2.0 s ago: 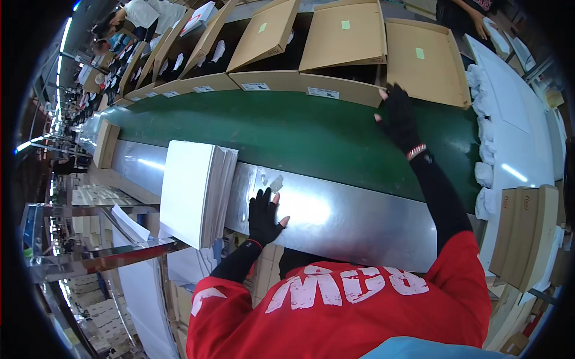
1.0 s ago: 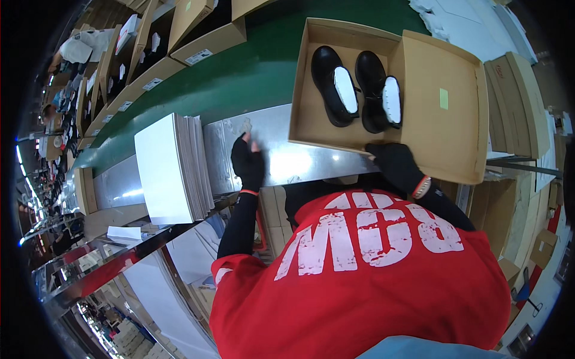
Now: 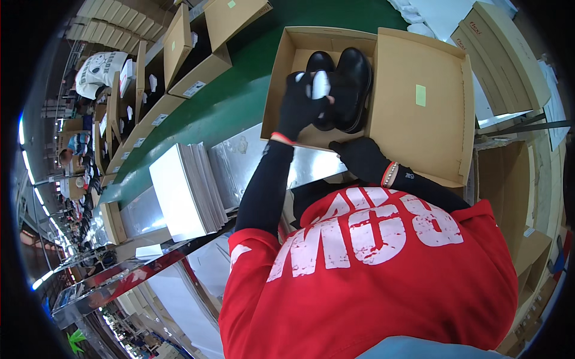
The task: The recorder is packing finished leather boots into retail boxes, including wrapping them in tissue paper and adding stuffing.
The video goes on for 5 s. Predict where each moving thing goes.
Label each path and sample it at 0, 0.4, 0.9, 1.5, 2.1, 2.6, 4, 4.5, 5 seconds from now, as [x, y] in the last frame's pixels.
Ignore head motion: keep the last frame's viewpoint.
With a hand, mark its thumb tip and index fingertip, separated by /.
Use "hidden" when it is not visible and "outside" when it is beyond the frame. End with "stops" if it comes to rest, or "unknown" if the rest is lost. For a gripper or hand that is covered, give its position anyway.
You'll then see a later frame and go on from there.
brown cardboard shoe box: [328, 90] [329, 93] [319, 106] [314, 111] [284, 110] stops
black leather ankle boot: [351, 88] [221, 132] [250, 151] stops
black leather ankle boot: [320, 81] [194, 84] [220, 166] stops
white tissue paper sheet: hidden hidden hidden [202, 316] [233, 234] [313, 164] [376, 136] [374, 104] [389, 118]
white tissue paper sheet: hidden hidden hidden hidden [185, 245] [238, 161] [205, 262] [188, 290] [188, 290]
left hand: [331, 100]/[313, 73] [178, 171]/[169, 139] [200, 201]/[201, 200] [166, 281]/[166, 285] [337, 187]/[343, 176] [224, 218]/[200, 207] [134, 277]/[137, 274] [284, 205]/[240, 161] [305, 212]/[293, 176]
right hand: [338, 156]/[335, 149] [349, 159]/[339, 144] [363, 162]/[356, 151] [367, 159]/[360, 149] [350, 94]/[332, 111] [463, 71]/[452, 69] [458, 49]/[455, 43] [450, 43]/[448, 35] [459, 45]/[457, 40]

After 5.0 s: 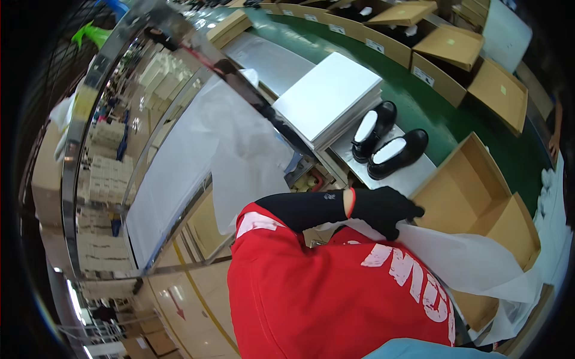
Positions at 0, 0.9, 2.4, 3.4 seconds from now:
white tissue paper sheet: [467, 260] [443, 219] [471, 231] [459, 202]
left hand: [395, 239]/[420, 214] [408, 114]/[422, 97] [425, 202]/[429, 177] [391, 90]/[387, 79]
right hand: [524, 286]/[527, 282] [526, 308]/[528, 304] [510, 274]/[522, 269] [473, 250]/[496, 230]

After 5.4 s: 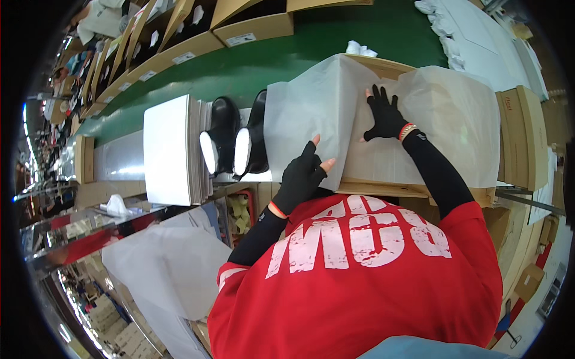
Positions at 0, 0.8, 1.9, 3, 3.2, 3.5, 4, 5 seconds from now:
black leather ankle boot: [253, 136] [257, 132] [338, 138] [361, 101] [364, 99] [371, 96] [371, 96] [359, 97]
white tissue paper sheet: [377, 130] [421, 123] stops
white paper stuffing wad: [361, 49] [361, 49] [361, 49] [361, 49] [361, 49] [361, 49] [385, 46] [363, 164]
left hand: [334, 166]/[320, 136] [255, 167]/[234, 143] [295, 107]/[306, 110] [344, 151]/[334, 121] [335, 112]/[330, 89] [357, 44]/[345, 33] [371, 42]/[358, 33] [354, 164]/[359, 154]
right hand: [366, 137]/[369, 91] [378, 156]/[376, 106] [365, 151]/[356, 133] [369, 100]/[356, 105] [367, 114]/[366, 108] [364, 158]/[368, 133] [389, 135]/[392, 114] [377, 120]/[360, 95]

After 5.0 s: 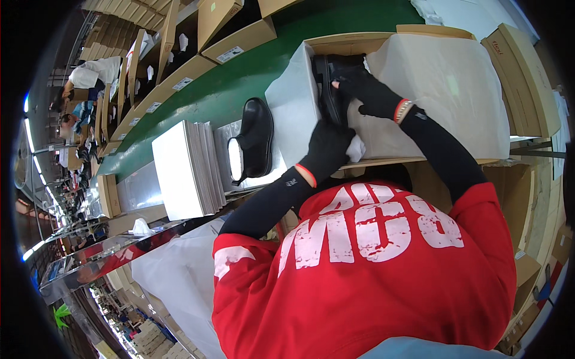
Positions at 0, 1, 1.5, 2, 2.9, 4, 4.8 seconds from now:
white tissue paper sheet: [400, 94] [386, 91] [405, 93] [399, 97] [422, 91] stops
white paper stuffing wad: [354, 148] [341, 150] hidden hidden hidden hidden hidden
white cardboard divider sheet: [176, 171] [176, 171] [176, 171] [176, 171] [174, 179] [217, 86] [353, 101]
left hand: [346, 150]/[348, 139] [289, 154]/[285, 148] [386, 165]/[393, 152] [376, 182]/[378, 153] [185, 139]/[182, 138] [190, 127]/[193, 121] [335, 115]/[319, 90]
right hand: [362, 102]/[336, 81] [360, 115]/[344, 81] [350, 112]/[337, 54] [375, 124]/[368, 79] [374, 176]/[352, 141] [359, 159]/[349, 142] [401, 120]/[398, 100]

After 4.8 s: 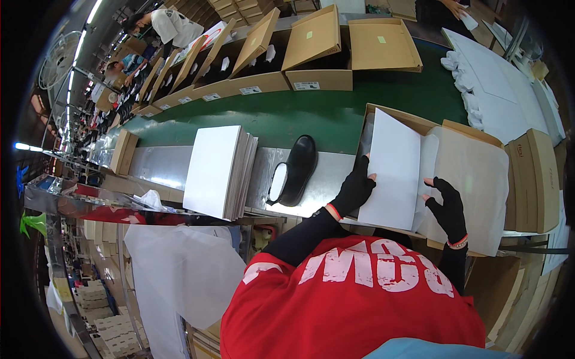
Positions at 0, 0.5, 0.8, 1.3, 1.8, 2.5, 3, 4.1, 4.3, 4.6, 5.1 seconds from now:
black leather ankle boot: [294, 171] [294, 171] [295, 171] [351, 173] [402, 198] [401, 190] [396, 197] [396, 197] [396, 197] [396, 197] hidden
white tissue paper sheet: [454, 184] [454, 184] [454, 184] [454, 184] [454, 184] [454, 184] [454, 184] [454, 184] [436, 183] [443, 175] [380, 166]
white cardboard divider sheet: [393, 171] [382, 142] [382, 142] [382, 142] [382, 142] [382, 142] [382, 142] [382, 142] [382, 142] [382, 142] hidden
white paper stuffing wad: hidden hidden hidden [477, 132] [477, 132] [472, 103] [380, 174] [412, 138] [411, 141] [417, 138] hidden
left hand: [374, 178]/[369, 152] [372, 177]/[360, 140] [304, 182]/[297, 161] [337, 175]/[333, 147] [395, 204]/[390, 183] [391, 200]/[387, 177] [383, 194]/[369, 152] [408, 146]/[404, 127] [402, 151]/[404, 130] [395, 165]/[397, 141] [345, 210]/[357, 193]
right hand: [426, 198]/[429, 181] [419, 197]/[424, 176] [436, 191]/[445, 169] [441, 201]/[463, 186] [476, 138]/[486, 131] [466, 116]/[480, 98] [381, 196]/[387, 141] [454, 200]/[469, 196] [453, 203]/[461, 205] [457, 170]/[451, 164] [398, 206]/[391, 194]

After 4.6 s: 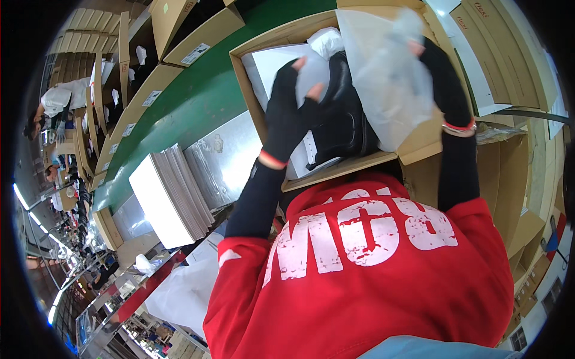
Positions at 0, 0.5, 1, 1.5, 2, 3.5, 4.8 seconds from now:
brown cardboard shoe box: [310, 103] [310, 103] [310, 103] [310, 103] [327, 82] [346, 83] hidden
white tissue paper sheet: [382, 79] [278, 121] [292, 113] [284, 117] [290, 111] hidden hidden
left hand: [315, 90]/[299, 61] [286, 175]/[283, 155] [303, 191]/[296, 171] [290, 177]/[267, 145] [264, 131]/[252, 118] [284, 167]/[273, 146] [288, 122]/[237, 90]
right hand: [405, 54]/[394, 50] [342, 144]/[328, 129] [330, 128]/[323, 117] [348, 49]/[355, 22] [462, 42]/[464, 42] [424, 114]/[412, 102] unknown

